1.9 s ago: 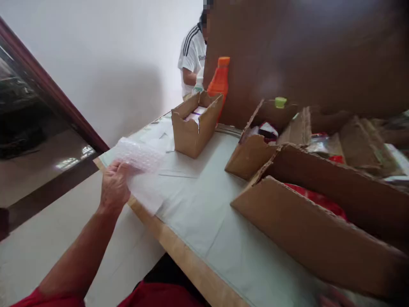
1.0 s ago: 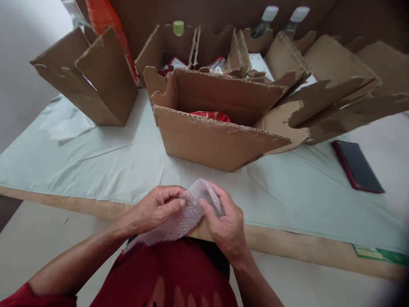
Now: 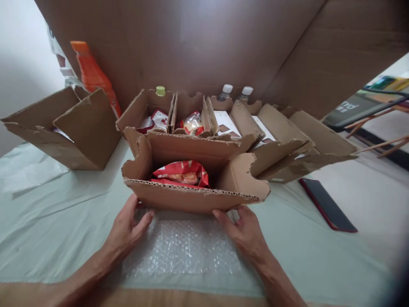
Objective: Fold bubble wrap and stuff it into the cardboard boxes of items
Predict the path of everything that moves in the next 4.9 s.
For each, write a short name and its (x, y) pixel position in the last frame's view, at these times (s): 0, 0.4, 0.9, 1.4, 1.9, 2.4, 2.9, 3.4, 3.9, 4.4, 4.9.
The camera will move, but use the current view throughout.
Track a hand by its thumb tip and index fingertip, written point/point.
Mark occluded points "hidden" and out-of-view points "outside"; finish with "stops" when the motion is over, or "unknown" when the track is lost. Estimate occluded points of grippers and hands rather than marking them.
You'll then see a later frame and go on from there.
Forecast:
clear bubble wrap strip: (182, 247) (182, 247) (182, 247) (181, 240) (179, 242) (125, 244) (122, 221) (121, 215) (119, 223) (118, 222) (121, 232)
cardboard box of red snack bags: (190, 179) (195, 175) (191, 168) stops
left hand: (152, 206)/(150, 196) (154, 196)/(150, 198) (144, 200)/(141, 182) (164, 269)/(176, 242) (134, 235)/(134, 225) (110, 188)/(111, 170) (98, 303)/(106, 267) (106, 248)/(111, 223) (95, 267)/(102, 242) (102, 260)/(105, 240) (103, 249)/(109, 232)
right hand: (215, 206)/(218, 206) (213, 199)/(215, 195) (225, 204)/(227, 191) (220, 264)/(218, 235) (217, 227)/(217, 226) (146, 295)/(145, 258) (128, 278)/(128, 263) (131, 266)/(119, 257) (128, 252)/(118, 250) (129, 250)/(120, 247) (128, 254)/(125, 239)

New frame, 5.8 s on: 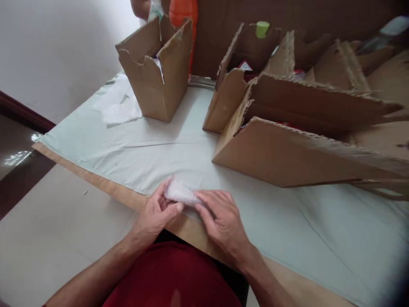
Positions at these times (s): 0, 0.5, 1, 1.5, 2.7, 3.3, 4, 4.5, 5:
clear bubble wrap strip: (181, 193) (200, 212) outside hidden (204, 61) stops
cardboard box of red snack bags: (304, 141) (304, 141) (304, 141) (304, 141) (239, 164) (182, 161) (154, 124) (185, 96) (199, 77)
left hand: (180, 202)/(177, 179) (220, 219)/(210, 198) (225, 193)/(229, 187) (225, 205)/(240, 202) (193, 183)/(177, 158) (158, 192)/(142, 166) (169, 198)/(144, 171) (186, 159)/(178, 127) (200, 145)/(198, 118)
right hand: (199, 201)/(191, 194) (228, 244)/(222, 208) outside (316, 145)/(305, 150) (290, 222)/(277, 199) (225, 173)/(226, 152) (200, 106)/(205, 94) (206, 132)/(209, 126) (207, 134)/(211, 127)

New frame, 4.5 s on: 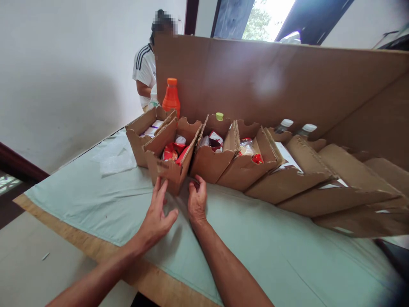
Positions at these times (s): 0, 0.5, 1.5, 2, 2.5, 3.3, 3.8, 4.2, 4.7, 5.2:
cardboard box of red snack bags: (174, 158) (184, 145) stops
cardboard box of white and purple packs: (146, 135) (146, 135) (149, 137) (123, 180) (203, 234) (257, 200) (272, 201) (274, 205) stops
clear bubble wrap strip: (118, 163) (118, 163) (118, 163) (118, 163) (118, 163) (118, 163) (118, 163) (118, 163) (121, 163) (174, 219)
left hand: (175, 208)/(168, 179) (186, 192)/(184, 169) (138, 239)/(144, 223) (94, 234)/(74, 214) (149, 253)/(147, 222) (203, 215)/(204, 200) (208, 210)/(214, 191) (197, 260)/(203, 232) (148, 168)/(149, 163) (186, 250)/(197, 241)
right hand: (191, 182)/(193, 176) (192, 183)/(194, 176) (150, 146)/(148, 140) (154, 197)/(149, 200) (248, 276)/(246, 234) (264, 239)/(263, 234) (272, 232)/(270, 233) (268, 249)/(269, 235) (268, 251)/(268, 237) (246, 276)/(238, 248)

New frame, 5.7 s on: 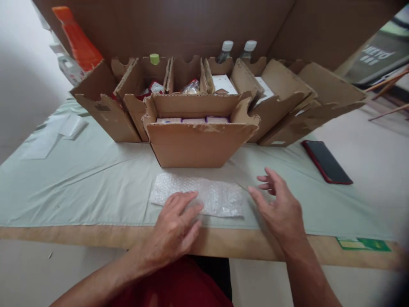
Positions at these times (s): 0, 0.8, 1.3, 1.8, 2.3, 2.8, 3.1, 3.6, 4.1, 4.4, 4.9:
clear bubble wrap strip: (198, 195) (204, 197) (199, 196) (202, 199) (204, 202) (153, 185) (152, 184) (154, 180) (154, 177) (156, 178) (156, 174)
left hand: (196, 219)/(205, 207) (172, 203)/(178, 185) (158, 191)/(154, 192) (157, 193)/(156, 186) (155, 194)/(153, 197) (131, 150)/(129, 139) (120, 187)/(131, 174) (136, 216)/(144, 210) (135, 216)/(135, 194) (133, 200)/(134, 185) (133, 197)/(138, 182)
right hand: (249, 187)/(260, 169) (244, 207)/(238, 192) (231, 190)/(232, 190) (234, 194)/(234, 191) (233, 197)/(232, 185) (158, 223)/(149, 211) (154, 217)/(151, 207) (161, 222)/(156, 204) (153, 201)/(145, 190) (154, 194)/(151, 182) (149, 203)/(140, 198)

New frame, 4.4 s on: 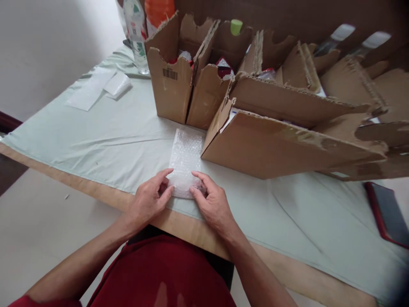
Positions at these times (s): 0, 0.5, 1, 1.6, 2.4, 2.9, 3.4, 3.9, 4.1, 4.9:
clear bubble wrap strip: (185, 167) (186, 163) (184, 172) (185, 178) (189, 185) (191, 185) (200, 204) (229, 222) (233, 228) (234, 215)
left hand: (169, 186)/(173, 171) (168, 182)/(175, 167) (170, 194)/(177, 188) (172, 196)/(177, 185) (168, 193)/(170, 180) (181, 200)/(173, 183) (206, 208)/(206, 198) (222, 235)/(221, 233) (217, 237)/(217, 239) (229, 229)/(233, 224)
right hand: (193, 187)/(190, 173) (185, 195)/(177, 185) (189, 191)/(179, 187) (192, 195)/(183, 192) (196, 193)/(190, 186) (202, 187)/(200, 188) (212, 215)/(208, 212) (249, 222)/(248, 218) (253, 234)/(248, 217) (253, 211)/(244, 220)

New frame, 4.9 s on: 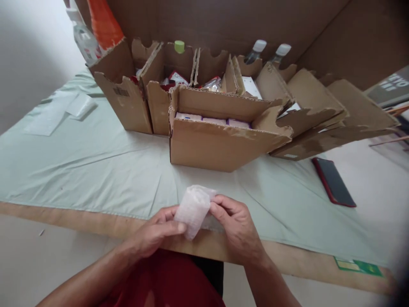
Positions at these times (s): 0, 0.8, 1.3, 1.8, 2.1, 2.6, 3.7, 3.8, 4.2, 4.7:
clear bubble wrap strip: (194, 209) (187, 209) (196, 200) (197, 201) (193, 201) (195, 203) (188, 201) (189, 202) (193, 204) (196, 203)
left hand: (188, 223)/(197, 218) (176, 207)/(179, 202) (155, 185)/(158, 180) (156, 183)/(158, 175) (153, 182)/(158, 175) (197, 207)/(206, 195) (174, 209)/(178, 186) (174, 209)/(178, 186) (182, 205)/(191, 186) (185, 211)/(192, 188)
right hand: (207, 202)/(204, 212) (229, 198)/(223, 197) (245, 196)/(245, 194) (240, 205)/(241, 196) (236, 212)/(233, 200) (235, 212)/(231, 199) (199, 208)/(206, 183) (200, 208)/(206, 184) (199, 205)/(196, 184) (201, 208)/(199, 188)

